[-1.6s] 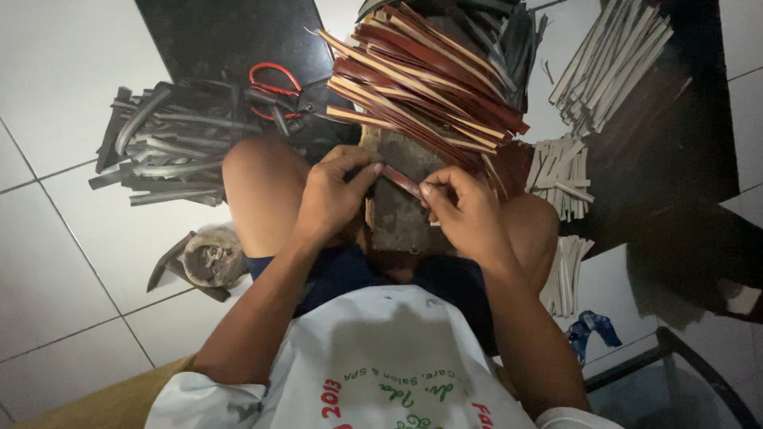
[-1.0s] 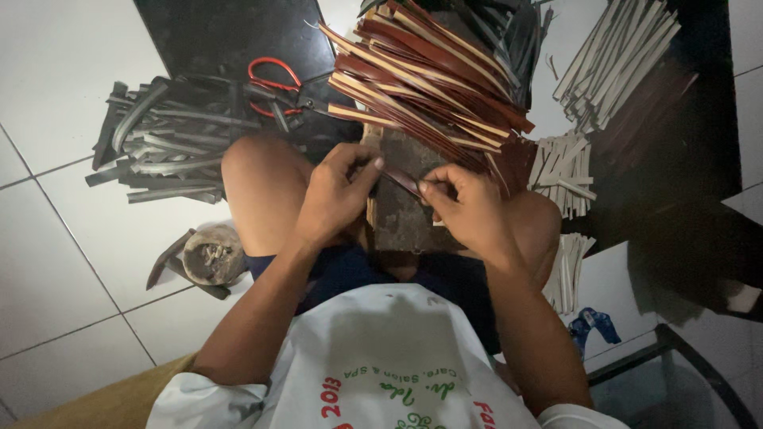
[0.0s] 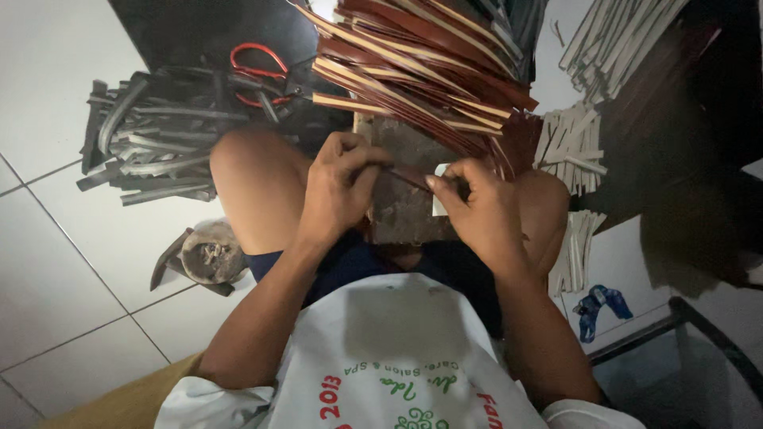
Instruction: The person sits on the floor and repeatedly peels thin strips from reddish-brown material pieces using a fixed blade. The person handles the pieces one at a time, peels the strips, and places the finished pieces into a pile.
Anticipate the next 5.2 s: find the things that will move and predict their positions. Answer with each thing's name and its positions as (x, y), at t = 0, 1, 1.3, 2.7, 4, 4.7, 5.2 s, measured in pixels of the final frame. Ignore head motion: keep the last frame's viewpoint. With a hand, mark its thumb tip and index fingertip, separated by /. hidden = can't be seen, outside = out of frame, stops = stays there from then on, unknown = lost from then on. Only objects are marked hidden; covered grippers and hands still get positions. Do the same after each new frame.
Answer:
reddish-brown strip: (409, 176) (412, 171) (407, 170) (417, 177) (421, 182) (393, 175) (394, 177)
left hand: (376, 166)/(385, 153) (381, 201)/(395, 164) (381, 198)/(395, 161) (397, 208)/(414, 171) (419, 218)/(430, 182) (409, 219)/(421, 183) (413, 219)/(432, 185)
right hand: (430, 181)/(445, 176) (416, 168)/(434, 161) (423, 174)/(440, 166) (426, 181)/(444, 178) (465, 191)/(473, 183) (464, 200)/(477, 191) (474, 198)/(480, 196)

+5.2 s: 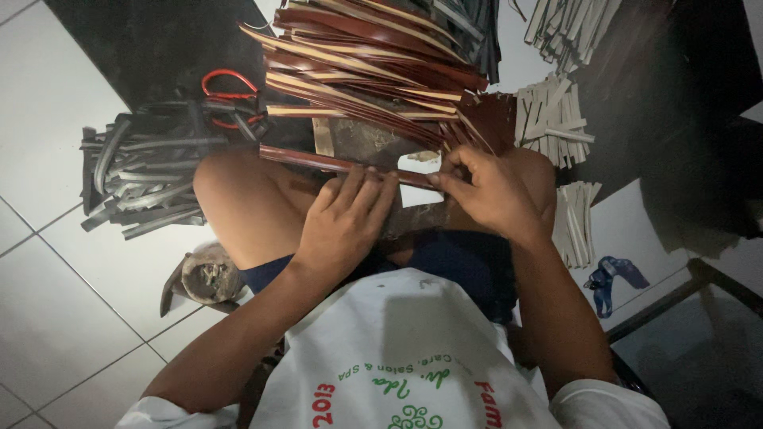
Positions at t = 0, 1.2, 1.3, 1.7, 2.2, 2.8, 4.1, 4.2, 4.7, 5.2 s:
reddish-brown strip: (353, 168) (354, 167) (354, 168) (365, 174) (386, 202) (424, 234) hidden hidden hidden hidden
dark gray rubbery strip: hidden hidden hidden hidden hidden hidden outside outside (337, 8) (367, 169)
left hand: (376, 207)/(388, 171) (402, 216)/(414, 181) (403, 218)/(415, 183) (417, 236)/(423, 208) (413, 222)/(413, 227) (342, 172)/(351, 175) (333, 151)/(339, 145) (330, 148)/(337, 142) (325, 138)/(326, 113) (331, 158)/(313, 133)
right hand: (436, 178)/(444, 176) (436, 178)/(450, 162) (435, 178)/(450, 160) (434, 199)/(441, 186) (448, 250)/(447, 240) (497, 291)/(491, 282) outside outside (394, 57)/(399, 12) (380, 147)/(380, 123)

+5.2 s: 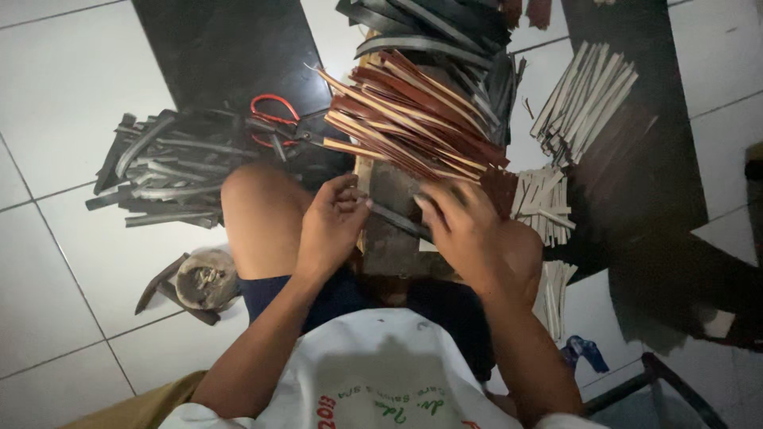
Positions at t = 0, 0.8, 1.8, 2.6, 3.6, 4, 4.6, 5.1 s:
dark gray rubbery strip: (399, 220) (412, 230) hidden hidden hidden hidden hidden hidden
reddish-brown strip: hidden hidden (375, 206) (387, 214) (396, 221) (390, 207) (406, 210) (405, 210)
left hand: (365, 204)/(354, 179) (370, 207)/(363, 196) (356, 204)/(361, 191) (365, 202)/(360, 194) (371, 239)/(380, 207) (367, 234)/(380, 200) (372, 233)/(390, 200) (380, 236)/(396, 202)
right hand: (417, 205)/(422, 186) (529, 98)/(512, 82) (389, 210)/(391, 207) (405, 219)/(411, 214) (405, 222)/(419, 219) (397, 208)/(408, 202) (422, 216)/(430, 209) (410, 210)/(424, 202)

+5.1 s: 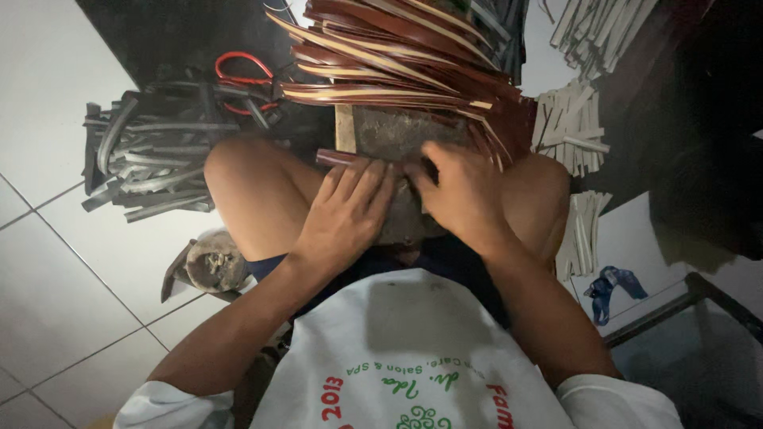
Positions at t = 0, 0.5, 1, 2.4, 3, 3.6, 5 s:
reddish-brown strip: (403, 169) (403, 168) (407, 172) (387, 170) (378, 174) (379, 173) (430, 219)
left hand: (378, 203)/(390, 164) (376, 206)/(384, 165) (388, 205)/(402, 168) (424, 213)/(433, 179) (423, 226)/(436, 187) (424, 220)/(440, 186) (429, 214)/(425, 217)
right hand: (410, 168)/(424, 156) (443, 174)/(453, 168) (452, 176)/(457, 171) (462, 186)/(466, 182) (462, 193)/(464, 185) (465, 215)/(462, 196) (467, 291)/(462, 284)

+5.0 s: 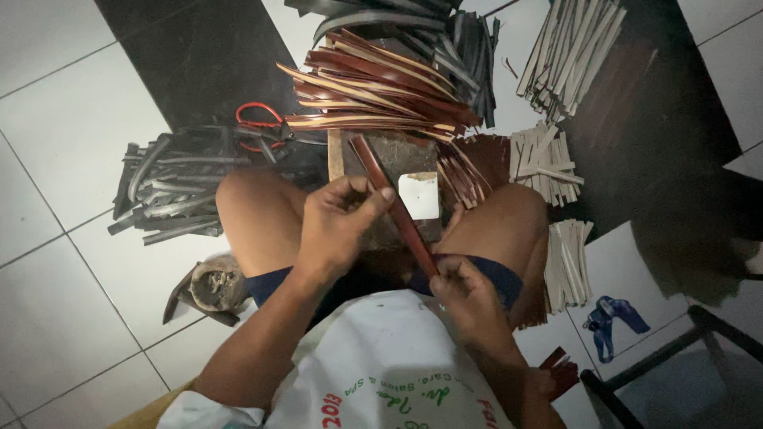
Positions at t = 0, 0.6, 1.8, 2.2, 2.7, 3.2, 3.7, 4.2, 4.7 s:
reddish-brown strip: (395, 207) (425, 221) hidden hidden hidden hidden hidden hidden hidden
dark gray rubbery strip: hidden hidden outside outside (378, 131) (369, 182) (383, 190) (377, 172) hidden
reddish-brown strip: hidden hidden hidden hidden hidden hidden hidden (387, 169) (359, 153)
left hand: (389, 195)/(387, 200) (372, 162)/(376, 152) (328, 177)/(333, 166) (315, 151)/(314, 137) (277, 99)/(277, 96) (270, 116)/(248, 93) (329, 167)/(317, 147) (349, 156)/(341, 138) (340, 147)/(332, 132)
right hand: (436, 281)/(432, 277) (474, 283)/(475, 275) (396, 6)/outside outside (424, 149)/(412, 118) (399, 194)/(399, 162) (450, 169)/(448, 160) (396, 171)/(403, 164) (369, 155)/(374, 157)

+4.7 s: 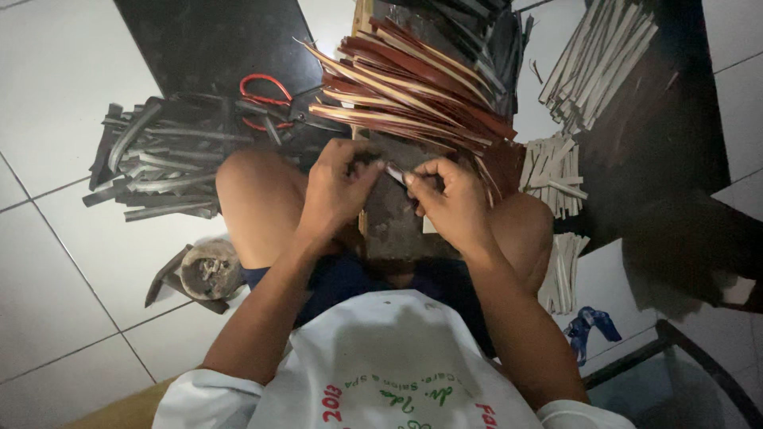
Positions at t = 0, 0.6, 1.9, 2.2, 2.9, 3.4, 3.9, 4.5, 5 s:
reddish-brown strip: (398, 175) (397, 176) (418, 200) (409, 202) (410, 208) (417, 209) (396, 195) (393, 194) (390, 192)
left hand: (379, 166)/(372, 149) (386, 164)/(370, 145) (394, 210)/(406, 186) (383, 219)/(397, 191) (375, 216)/(389, 189) (388, 225)/(401, 199) (391, 224)/(402, 196) (385, 223)/(401, 196) (399, 239)/(416, 210)
right hand: (408, 179)/(412, 180) (408, 179)/(413, 178) (427, 205)/(438, 198) (412, 200)/(427, 194) (434, 217)/(442, 214) (433, 218)/(442, 214) (409, 202)/(427, 197) (441, 223)/(451, 221) (437, 221)/(450, 219)

